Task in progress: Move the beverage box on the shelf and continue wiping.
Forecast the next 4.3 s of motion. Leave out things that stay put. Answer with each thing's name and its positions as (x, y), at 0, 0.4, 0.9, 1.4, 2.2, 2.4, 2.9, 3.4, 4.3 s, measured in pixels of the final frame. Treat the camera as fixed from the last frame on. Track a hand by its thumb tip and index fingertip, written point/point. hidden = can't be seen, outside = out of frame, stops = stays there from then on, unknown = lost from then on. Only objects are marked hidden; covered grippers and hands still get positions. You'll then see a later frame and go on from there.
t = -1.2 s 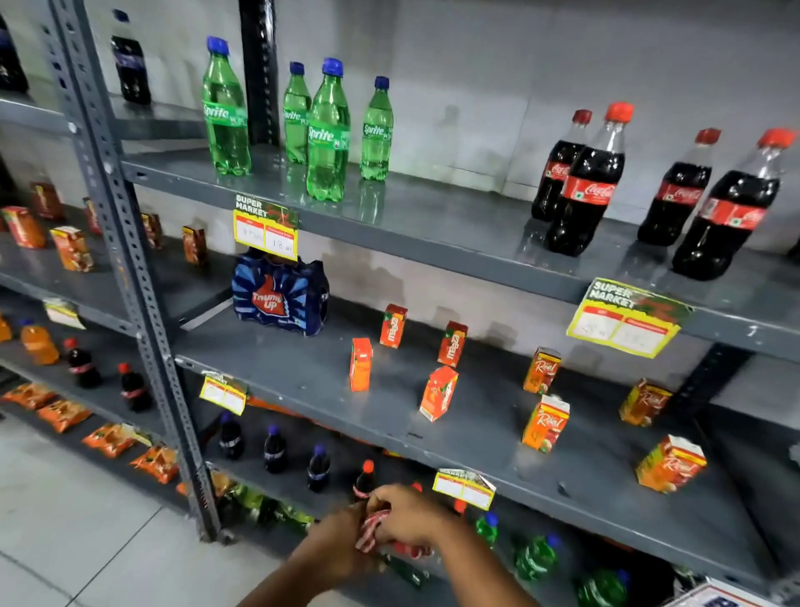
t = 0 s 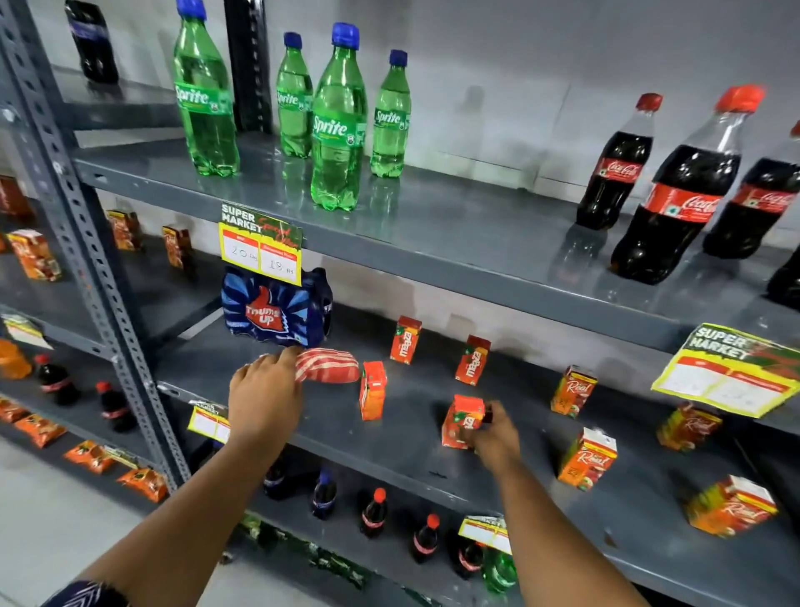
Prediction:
red and white striped cloth: (325, 365) (324, 392) (327, 410) (310, 409) (310, 406) (310, 407) (295, 406) (270, 353) outside
left hand: (291, 379)/(294, 360) (292, 397)/(301, 356) (307, 418)/(324, 375) (317, 469)/(310, 398) (297, 423)/(312, 381) (298, 423)/(312, 379) (285, 436)/(283, 370) (273, 367)/(249, 309) outside
right hand: (455, 438)/(471, 418) (461, 445)/(486, 437) (368, 412)/(392, 392) (371, 405)/(378, 380) (458, 431)/(448, 424) (393, 432)/(382, 426) (294, 436)/(302, 395) (314, 359)/(296, 327) outside

